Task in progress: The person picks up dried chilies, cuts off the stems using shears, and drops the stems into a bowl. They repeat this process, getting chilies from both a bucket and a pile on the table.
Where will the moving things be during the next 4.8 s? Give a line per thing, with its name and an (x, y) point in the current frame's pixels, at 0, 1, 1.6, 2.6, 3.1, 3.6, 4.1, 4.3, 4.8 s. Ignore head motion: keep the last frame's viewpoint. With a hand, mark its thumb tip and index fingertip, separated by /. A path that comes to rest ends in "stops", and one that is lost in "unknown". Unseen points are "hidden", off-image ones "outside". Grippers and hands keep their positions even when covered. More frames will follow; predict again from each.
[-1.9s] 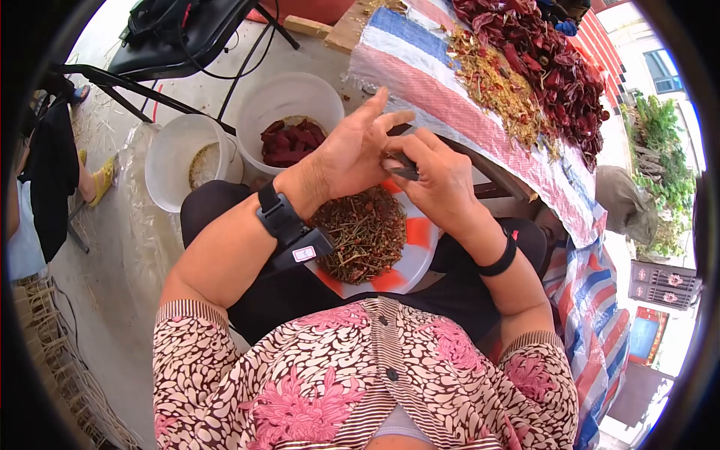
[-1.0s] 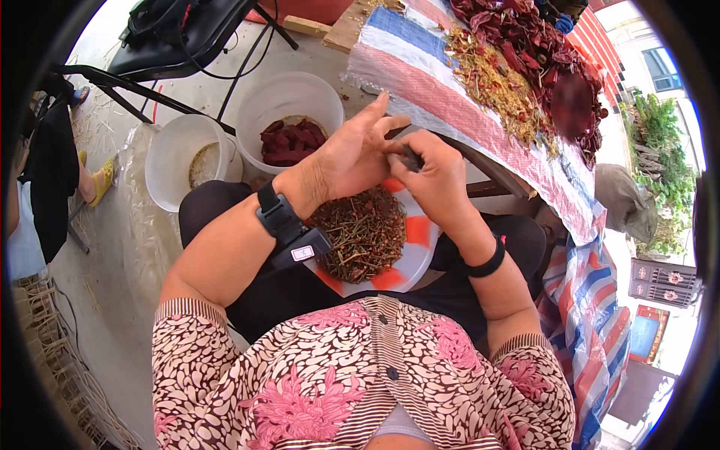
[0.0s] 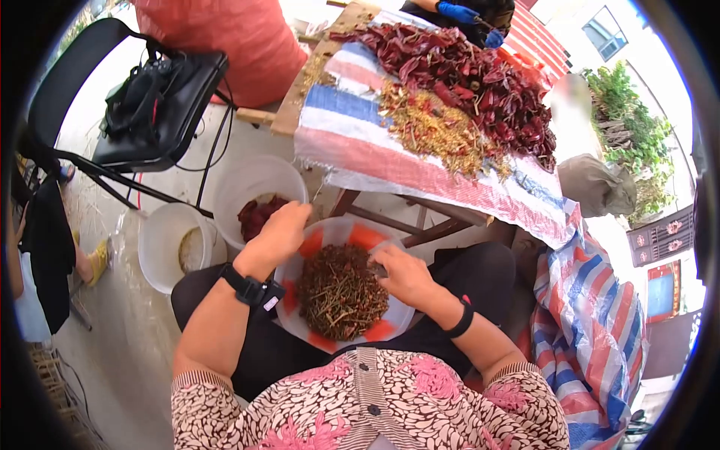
small blue-handled shears: (379, 270) hidden (397, 202) (434, 119) (405, 163) (358, 232) (367, 266) (379, 259) (377, 265)
dried red chili: hidden (452, 92) (358, 174) hidden hidden hidden hidden hidden hidden
dried red chili: hidden hidden hidden (409, 78) (332, 207) (324, 240) (345, 245) (338, 241) (349, 248)
left hand: (300, 227)/(310, 217) (310, 234)/(313, 228) (355, 181)/(356, 178) (307, 188)/(307, 179) (341, 196)/(344, 178) (346, 224)/(341, 234) (348, 243)/(353, 243) (346, 237)/(347, 245) (351, 240)/(351, 247)
right hand: (378, 276)/(377, 265) (447, 99)/(453, 95) (369, 189)/(369, 185) (415, 76)/(410, 72) (357, 215)/(351, 205) (347, 223)/(345, 213) (372, 203)/(363, 216) (397, 205)/(381, 214) (354, 232)/(359, 238)

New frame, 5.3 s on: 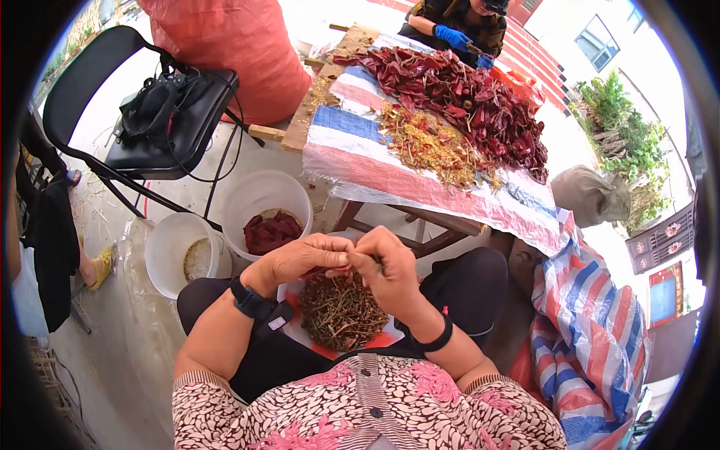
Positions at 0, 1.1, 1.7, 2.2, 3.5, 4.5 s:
small blue-handled shears: (377, 264) (361, 263) hidden hidden hidden (368, 237)
dried red chili: (338, 270) (307, 207) hidden hidden hidden hidden
dried red chili: hidden hidden hidden hidden (413, 114) (339, 191)
left hand: (349, 262)/(352, 269) (305, 214)/(309, 202) (296, 244)/(304, 225) (312, 228)/(315, 213) (305, 215)/(304, 205) (340, 195)/(345, 184)
right hand: (351, 255)/(360, 253) (339, 264)/(352, 271) (410, 107)/(407, 106) (420, 104)/(415, 104) (414, 114)/(414, 115) (352, 189)/(352, 183)

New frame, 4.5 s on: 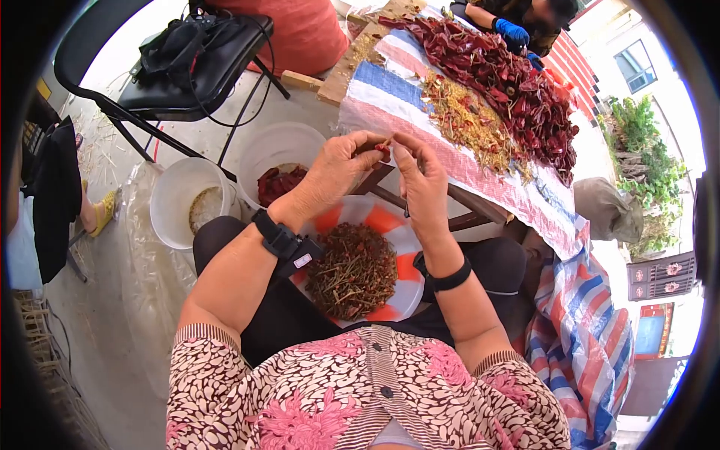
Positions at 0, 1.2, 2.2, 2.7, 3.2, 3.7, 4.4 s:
small blue-handled shears: (406, 206) (398, 227) (487, 157) (505, 142) (463, 216) (433, 240) (420, 209)
dried red chili: (382, 151) (399, 170) hidden hidden hidden hidden hidden
long-stemmed dried red chili: hidden hidden hidden (499, 101) (428, 155) (398, 198) (392, 200)
left hand: (383, 155)/(389, 144) (391, 168)/(400, 172) (325, 204)/(325, 190) (334, 203)/(335, 191) (415, 173)/(406, 126) (408, 192)/(409, 191) (403, 199)/(405, 194)
right hand: (398, 151)/(397, 145) (421, 162)/(408, 165) (499, 135)/(501, 133) (507, 105)/(503, 109) (459, 174)/(452, 170) (440, 198)/(434, 195) (400, 197)/(404, 188)

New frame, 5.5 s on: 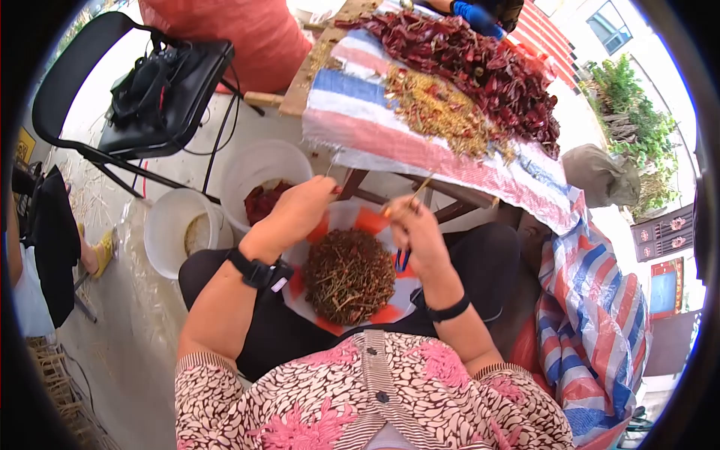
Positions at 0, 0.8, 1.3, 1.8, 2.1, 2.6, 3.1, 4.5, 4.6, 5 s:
small blue-handled shears: (404, 250) hidden hidden hidden hidden (386, 198) hidden (393, 249) (392, 252) (369, 252)
dried red chili: hidden hidden (419, 58) (370, 130) (365, 165) (353, 176) hidden hidden hidden hidden
broad dried red chili: hidden hidden hidden hidden hidden hidden hidden (362, 183) (360, 182) (318, 179)
left hand: (329, 197)/(329, 191) (311, 223)/(313, 211) (318, 217)/(317, 209) (362, 145)/(372, 134) (365, 167)/(380, 159) (347, 182)/(352, 176) (293, 194)/(296, 175) (355, 162)/(366, 157) (350, 162)/(358, 155) (319, 162)/(323, 151)
right hand: (393, 207)/(391, 213) (430, 109)/(429, 102) (432, 74)/(430, 62) (390, 178)/(387, 150) (376, 203)/(371, 189) (361, 187)/(364, 175) (434, 82)/(433, 77) (398, 194)/(387, 186) (398, 199)/(387, 194) (374, 212)/(359, 213)

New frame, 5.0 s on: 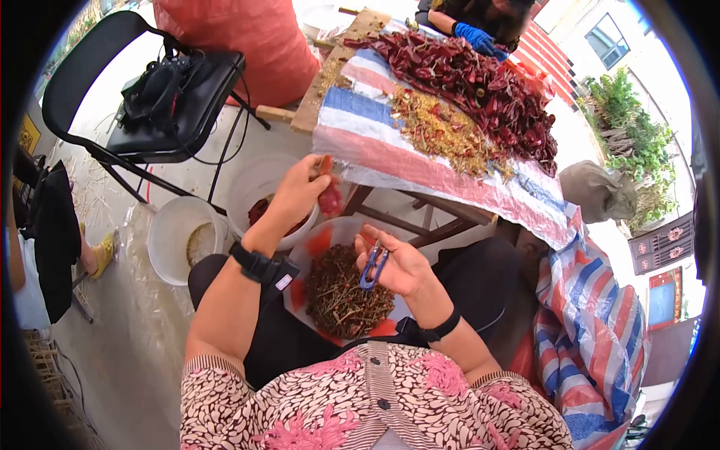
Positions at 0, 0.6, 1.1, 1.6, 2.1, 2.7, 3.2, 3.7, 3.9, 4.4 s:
small blue-handled shears: (375, 264) hidden hidden hidden (487, 105) (427, 211) (411, 212) (420, 219) (404, 248) (418, 241)
broad dried red chili: (328, 193) (301, 176) (292, 175) (297, 169) hidden hidden hidden hidden hidden hidden
dried red chili: hidden hidden hidden hidden (450, 87) (387, 191) (384, 192) (392, 205) (393, 209) (354, 199)
left hand: (330, 177)/(334, 167) (296, 165)/(293, 169) (289, 155)/(287, 159) (289, 153)/(290, 159) (300, 151)/(299, 134) (392, 203)/(392, 167) (386, 200)/(383, 198) (401, 212)/(408, 218) (398, 218)/(404, 221) (347, 206)/(347, 201)
right hand: (380, 227)/(365, 227) (435, 100)/(437, 96) (435, 84)/(437, 86) (430, 87)/(435, 88) (475, 91)/(472, 95) (416, 190)/(413, 192) (388, 199)/(392, 189) (416, 195)/(407, 198) (414, 196)/(403, 198) (402, 220)/(401, 229)

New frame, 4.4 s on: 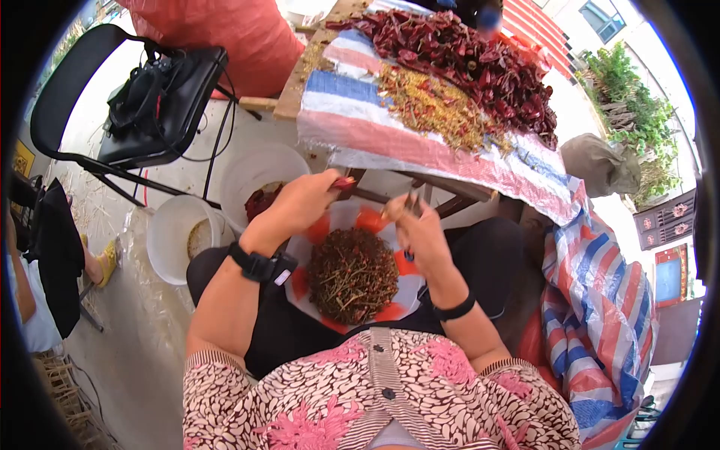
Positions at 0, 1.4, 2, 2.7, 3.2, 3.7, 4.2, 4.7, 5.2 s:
small blue-handled shears: (411, 223) hidden (403, 161) (384, 185) (398, 203) (411, 198) (407, 198) (402, 197) (396, 196)
dried red chili: hidden (424, 56) (361, 153) (354, 175) (370, 201) hidden hidden hidden hidden
dried red chili with curved stem: hidden hidden hidden hidden hidden hidden hidden (425, 61) (368, 154)
left hand: (335, 191)/(335, 186) (323, 202)/(323, 193) (360, 159)/(364, 133) (365, 180)/(372, 185) (382, 209)/(390, 214) (293, 193)/(295, 181) (314, 210)/(315, 197) (323, 202)/(323, 189) (359, 139)/(373, 130)
right hand: (393, 202)/(392, 211) (422, 54)/(427, 58) (379, 149)/(386, 149) (364, 171)/(370, 168) (400, 159)/(390, 174) (396, 201)/(394, 199) (420, 72)/(420, 68) (426, 64)/(425, 61) (392, 158)/(373, 144)

